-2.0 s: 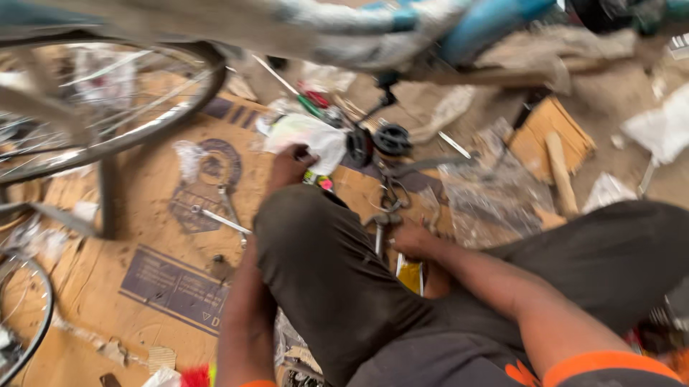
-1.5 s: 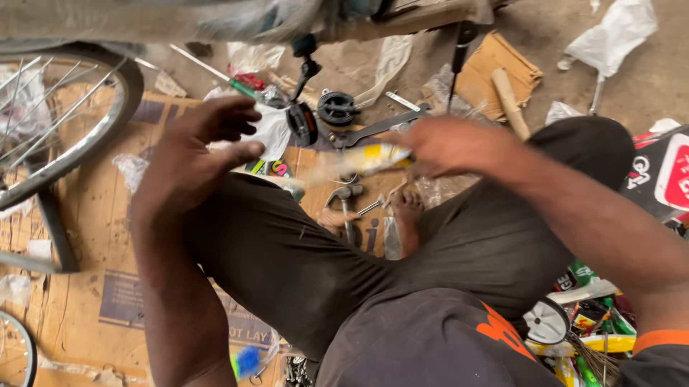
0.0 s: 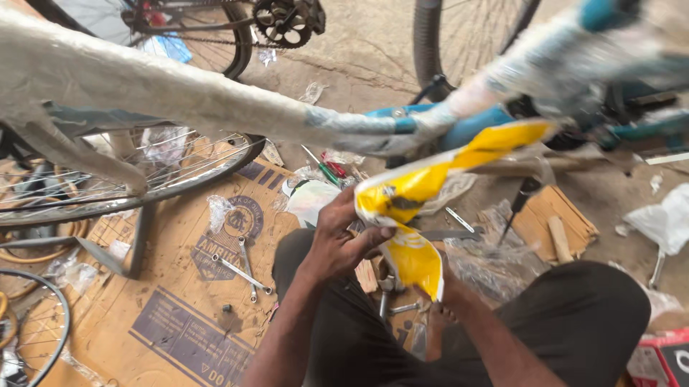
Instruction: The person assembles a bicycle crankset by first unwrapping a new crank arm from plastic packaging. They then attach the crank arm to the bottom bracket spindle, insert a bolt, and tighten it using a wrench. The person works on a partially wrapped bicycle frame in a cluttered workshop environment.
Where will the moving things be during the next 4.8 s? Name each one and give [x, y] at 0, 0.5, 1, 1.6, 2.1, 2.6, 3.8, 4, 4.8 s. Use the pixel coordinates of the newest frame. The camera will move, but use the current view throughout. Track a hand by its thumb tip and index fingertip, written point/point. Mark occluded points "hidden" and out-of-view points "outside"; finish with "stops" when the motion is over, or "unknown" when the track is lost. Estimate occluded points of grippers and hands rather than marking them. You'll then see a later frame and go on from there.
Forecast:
yellow plastic wrapper: [415, 199] [286, 149] [282, 204] stops
red-handled slip-joint pliers: hidden [391, 234] [395, 240] [398, 245] [476, 262] [578, 335] [655, 259] [666, 261] outside
small white plastic bag: [314, 201] [314, 201] [314, 201] [295, 240] [278, 273] [265, 286] stops
left hand: [379, 233]/[379, 213] [261, 192]/[252, 191] [353, 150]/[339, 132] [316, 183]/[313, 175] [268, 245]/[259, 238] [502, 263]/[495, 243] [589, 161]/[587, 159] [590, 162]/[589, 158] [579, 166]/[572, 169]
right hand: [395, 261]/[382, 249] [396, 227]/[389, 216] [401, 236]/[403, 232] [399, 265]/[403, 264] [469, 310]/[473, 295] [552, 372]/[533, 336] [665, 268]/[614, 240] [669, 263]/[620, 243] outside

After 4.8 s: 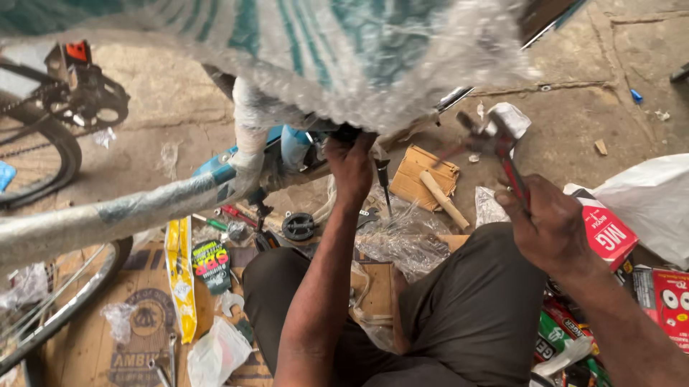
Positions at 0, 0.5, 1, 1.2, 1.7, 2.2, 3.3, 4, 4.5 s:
red-handled slip-joint pliers: [506, 161] [458, 180] [457, 181] [456, 178] [474, 186] [493, 177] [458, 202] [420, 170] [399, 152]
left hand: [372, 131]/[368, 136] [373, 128]/[372, 138] [369, 141]/[360, 125] [379, 140]/[373, 124] [383, 141]/[377, 132] [378, 152]/[376, 140] [378, 131]/[376, 132] [376, 128]/[377, 133] [372, 125]/[373, 113]
right hand: [502, 196]/[510, 184] [444, 226]/[430, 209] [458, 183]/[436, 177] [459, 170]/[433, 171] [467, 155]/[456, 190] [479, 147]/[477, 180] [430, 227]/[435, 204] [416, 200]/[418, 155] [405, 194]/[416, 132]

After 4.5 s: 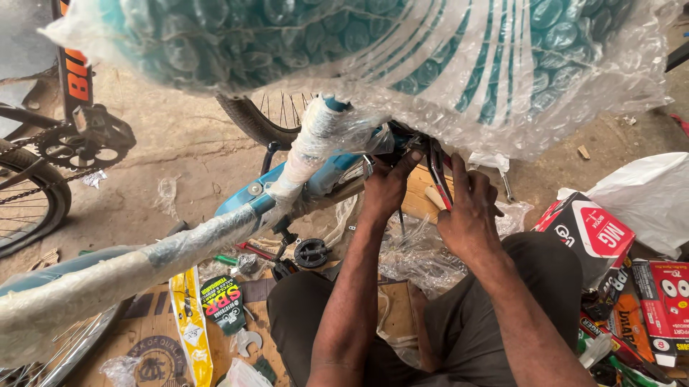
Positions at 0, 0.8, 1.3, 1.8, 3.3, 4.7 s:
red-handled slip-joint pliers: [441, 174] [442, 169] [442, 169] [448, 165] hidden [396, 293]
right hand: [449, 213]/[459, 155] [451, 207]/[463, 151] [452, 193]/[454, 147] [451, 193]/[462, 149] [391, 290]/[396, 283] [422, 139]/[432, 140]

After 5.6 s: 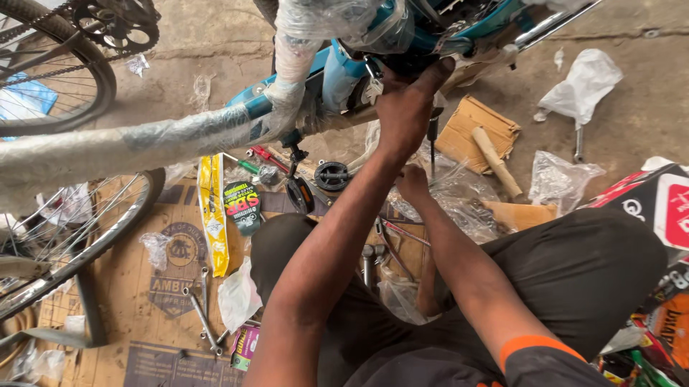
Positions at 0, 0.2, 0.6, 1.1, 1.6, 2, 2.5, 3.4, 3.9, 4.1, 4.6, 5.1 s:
left hand: [444, 65]/[435, 55] [433, 68]/[423, 54] [421, 86]/[411, 59] [415, 94]/[413, 72] [421, 63]/[419, 56] [421, 77]/[428, 74] [422, 78]/[431, 78] [418, 80]/[430, 73] [415, 73]/[420, 65] [417, 76]/[422, 67] [414, 91]/[426, 69] [431, 86]/[436, 74]
right hand: [394, 175]/[396, 172] [379, 163]/[389, 148] [373, 160]/[387, 146] [373, 151]/[383, 148] [451, 117]/[454, 116] [442, 57]/[443, 51] [436, 54]/[442, 49] [427, 56]/[434, 45] [425, 57]/[429, 49] [427, 55]/[432, 48] [443, 65]/[447, 61] [448, 59]/[454, 52]

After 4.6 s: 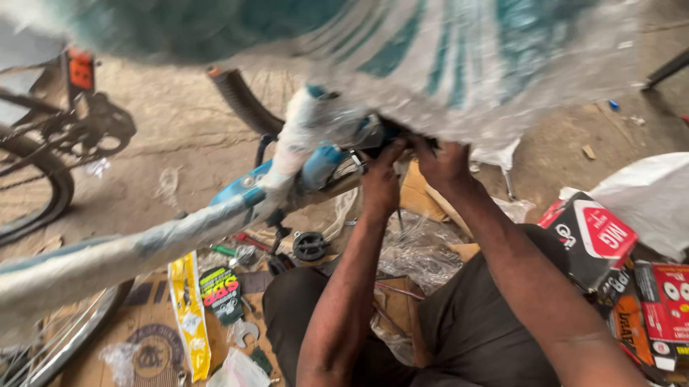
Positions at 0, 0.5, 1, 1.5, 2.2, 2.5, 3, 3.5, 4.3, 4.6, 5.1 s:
red-handled screwdriver: [252, 242] [252, 242] [252, 242] [252, 242] [252, 242] [252, 242] [252, 242] [252, 242] [252, 236] [252, 246] [397, 280]
left hand: [394, 162]/[400, 144] [408, 157]/[411, 148] [404, 157]/[414, 153] [404, 154]/[411, 152] [377, 170]/[381, 160] [290, 228]/[303, 223] [209, 310]/[197, 293] [301, 274]/[292, 259] [348, 260]/[349, 244] [340, 228]/[338, 219] [375, 203]/[386, 199]
right hand: [414, 141]/[417, 138] [421, 138]/[425, 133] [426, 137]/[431, 132] [422, 139]/[426, 130] [423, 162]/[425, 158] [348, 228]/[352, 228] [312, 256]/[312, 251] [278, 250]/[279, 247] [274, 238]/[272, 235] [276, 215]/[271, 210] [395, 190]/[390, 181]

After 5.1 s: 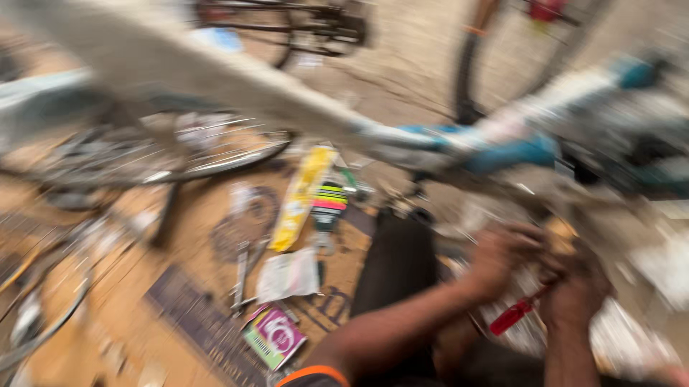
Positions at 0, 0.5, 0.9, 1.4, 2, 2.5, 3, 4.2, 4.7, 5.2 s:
red-handled screwdriver: [519, 310] outside [561, 365] [578, 302] [595, 237] [584, 236] [591, 235] outside outside outside
left hand: [522, 236]/[535, 242] [523, 281]/[534, 274] [560, 281]/[583, 282] [599, 248]/[614, 233] [581, 220]/[589, 215] [587, 219]/[602, 203] [596, 214]/[606, 206] [574, 220]/[575, 218] [580, 215]/[573, 218] [590, 209]/[592, 207]
right hand: [561, 241]/[560, 230] [562, 359]/[540, 346] [563, 335]/[581, 318] [593, 273]/[604, 254] [655, 213]/[653, 202] [651, 217]/[647, 206] [638, 223]/[630, 214] [631, 352]/[687, 337] [616, 324]/[678, 313] [641, 329]/[671, 320]

